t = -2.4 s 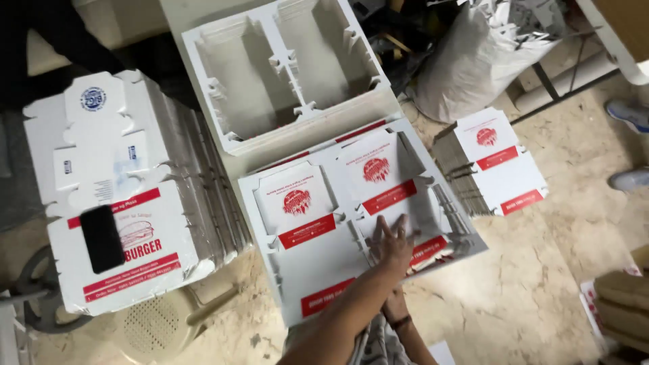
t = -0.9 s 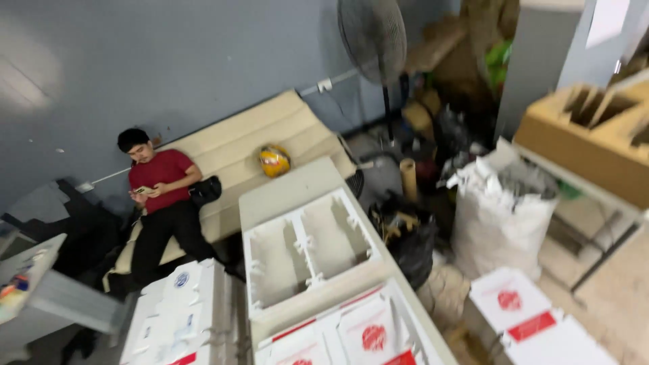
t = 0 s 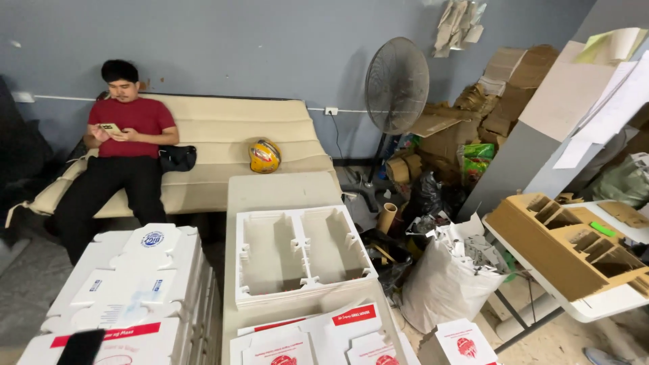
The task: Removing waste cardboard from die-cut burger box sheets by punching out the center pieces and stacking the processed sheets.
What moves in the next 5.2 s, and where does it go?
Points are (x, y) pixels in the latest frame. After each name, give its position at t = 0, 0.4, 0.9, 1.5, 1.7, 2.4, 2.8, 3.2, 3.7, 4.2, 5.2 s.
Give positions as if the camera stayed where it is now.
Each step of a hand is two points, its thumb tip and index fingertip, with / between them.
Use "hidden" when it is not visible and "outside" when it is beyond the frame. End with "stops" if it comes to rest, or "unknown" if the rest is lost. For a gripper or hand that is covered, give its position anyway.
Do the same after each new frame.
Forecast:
white and red die-cut box blanks: hidden hidden (548, 337) outside outside outside outside stops
white cardboard waste frame: (327, 353) (327, 353) (327, 353) (327, 353) outside outside (353, 356) outside outside stops
white and red die-cut box blanks: (276, 353) (276, 353) (276, 353) (276, 353) outside outside outside outside outside outside outside

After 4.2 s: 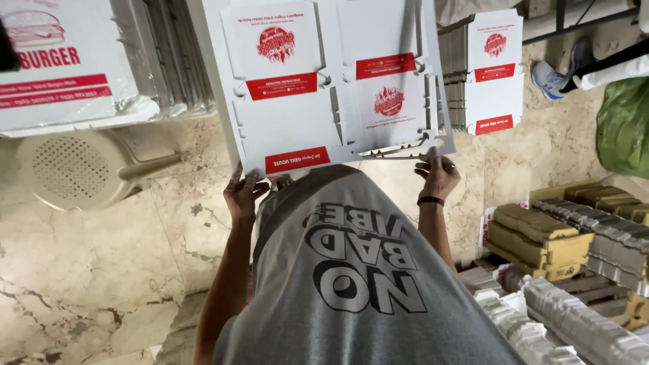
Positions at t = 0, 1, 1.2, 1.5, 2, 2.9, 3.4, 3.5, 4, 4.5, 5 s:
white cardboard waste frame: (335, 79) (333, 82) (331, 83) (333, 84) (345, 99) (333, 111) (346, 99) (344, 99) (349, 99) (346, 98) (354, 95)
white and red die-cut box blanks: (283, 87) (286, 86) (283, 86) (284, 89) (301, 99) (295, 99) (302, 102) (303, 101) (306, 101) (301, 100) (310, 95)
left hand: (256, 173)/(242, 163) (309, 144)/(281, 108) (335, 141)/(308, 101) (330, 144)/(309, 100) (338, 156)/(333, 118) (339, 153)/(332, 111) (344, 159)/(337, 120) (347, 166)/(339, 121) (333, 160)/(340, 117) (310, 159)/(326, 133) (283, 160)/(324, 162)
right hand: (429, 147)/(425, 159) (348, 151)/(337, 147) (343, 150)/(336, 153) (342, 160)/(340, 153) (358, 162)/(355, 167) (344, 161)/(347, 169) (357, 167)/(356, 170) (361, 166)/(354, 167) (350, 166)/(346, 174) (341, 166)/(336, 176) (294, 174)/(283, 193)

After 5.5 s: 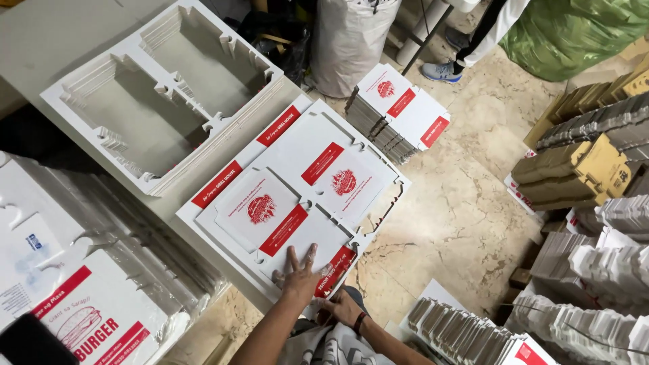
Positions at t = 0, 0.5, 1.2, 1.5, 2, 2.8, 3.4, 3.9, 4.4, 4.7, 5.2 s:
white cardboard waste frame: (314, 205) (312, 207) (319, 204) (320, 203) (320, 205) (318, 210) (318, 209) (310, 212) (309, 207) (312, 205) (327, 212)
left hand: (305, 292)/(330, 264) (306, 296)/(321, 258) (299, 277)/(320, 260) (303, 281)/(323, 259) (304, 290)/(324, 256) (314, 284)/(323, 248) (290, 293)/(262, 271) (283, 281)/(249, 280) (274, 275)/(253, 258) (266, 274)/(258, 260) (268, 278)/(264, 259)
right hand: (316, 300)/(317, 312) (304, 315)/(303, 315) (303, 307)/(299, 323) (311, 307)/(313, 326) (315, 310)/(323, 326) (307, 324)/(317, 343) (395, 245)/(402, 239) (375, 152)/(375, 143) (369, 149)/(358, 144) (371, 147)/(356, 142) (385, 152)/(371, 150)

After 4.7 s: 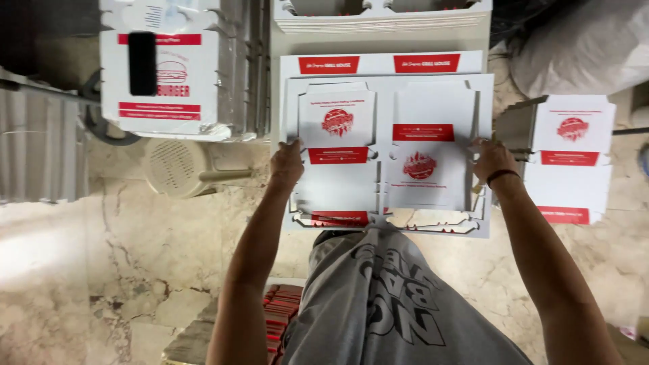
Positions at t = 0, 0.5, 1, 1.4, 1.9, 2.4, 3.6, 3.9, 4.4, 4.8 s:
white cardboard waste frame: (381, 154) (384, 170) (390, 153) (395, 151) outside outside outside stops
white and red die-cut box blanks: (338, 155) (338, 155) (338, 155) (338, 155) (338, 155) (338, 155) (338, 155) (338, 155) (345, 157) (352, 149)
left hand: (296, 164)/(301, 150) (292, 169)/(304, 153) (275, 151)/(293, 135) (285, 146)/(300, 130) outside outside outside (294, 130)/(262, 110) (311, 186)/(289, 173) (310, 178)/(310, 160)
right hand: (479, 163)/(473, 145) (485, 180)/(475, 165) (516, 165)/(500, 147) (530, 147)/(516, 130) outside outside outside (413, 158)/(428, 142) (388, 189)/(396, 179) (391, 179)/(399, 164)

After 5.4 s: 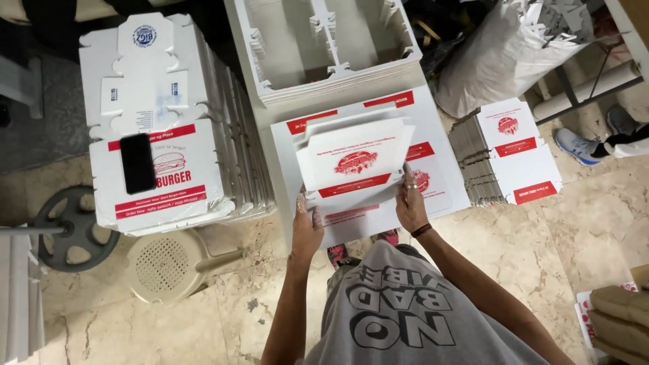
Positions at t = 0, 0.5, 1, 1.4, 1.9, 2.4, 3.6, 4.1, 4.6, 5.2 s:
white and red die-cut box blanks: (355, 182) (472, 173) (535, 145) (497, 159) (517, 144) stops
white and red printed cardboard sheets: (370, 112) (370, 112) (370, 112) (370, 112) (377, 152) (363, 151) (359, 153) (367, 162) (381, 189) (395, 147)
left hand: (320, 209)/(307, 193) (445, 192)/(433, 170) (522, 163)/(498, 151) (497, 150)/(483, 144) (334, 199)/(311, 195) (305, 214)/(291, 209) (285, 208)/(275, 205) (294, 226)/(280, 222) (313, 265)/(311, 263) (222, 161)/(251, 172)
right hand: (401, 192)/(406, 164) (517, 177)/(518, 172) (581, 141)/(585, 142) (543, 147)/(552, 152) (484, 153)/(480, 155) (456, 178)/(457, 187) (459, 181)/(454, 183) (447, 198)/(444, 198) (467, 216)/(463, 215) (551, 99)/(541, 117)

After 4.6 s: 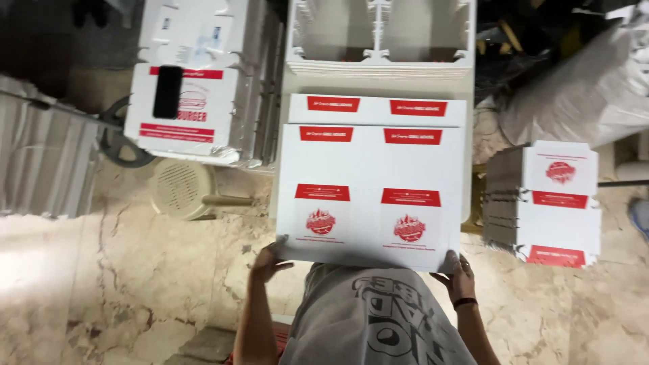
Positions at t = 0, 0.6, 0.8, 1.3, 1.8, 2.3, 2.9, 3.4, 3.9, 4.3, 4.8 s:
white and red printed cardboard sheets: (368, 195) (353, 161) (352, 132) (344, 163) (348, 187) (354, 194) (350, 192) (353, 187) (352, 187) (348, 192) (342, 192)
left hand: (286, 241)/(287, 238) (183, 123)/(220, 140) (189, 74)/(209, 89) (234, 202)/(233, 193) (315, 228)/(309, 200) (385, 239)/(402, 206) (406, 249)/(422, 210) (404, 244)/(431, 209) (405, 240)/(434, 207) (413, 237)/(426, 201) (411, 215)/(421, 185)
right hand: (452, 254)/(453, 251) (555, 168)/(535, 184) (557, 118)/(534, 108) (465, 234)/(480, 226) (371, 263)/(383, 257) (381, 259)/(385, 273) (422, 254)/(420, 253) (419, 255)/(414, 276) (424, 254)/(417, 270) (435, 253)/(427, 263) (432, 233)/(432, 243)

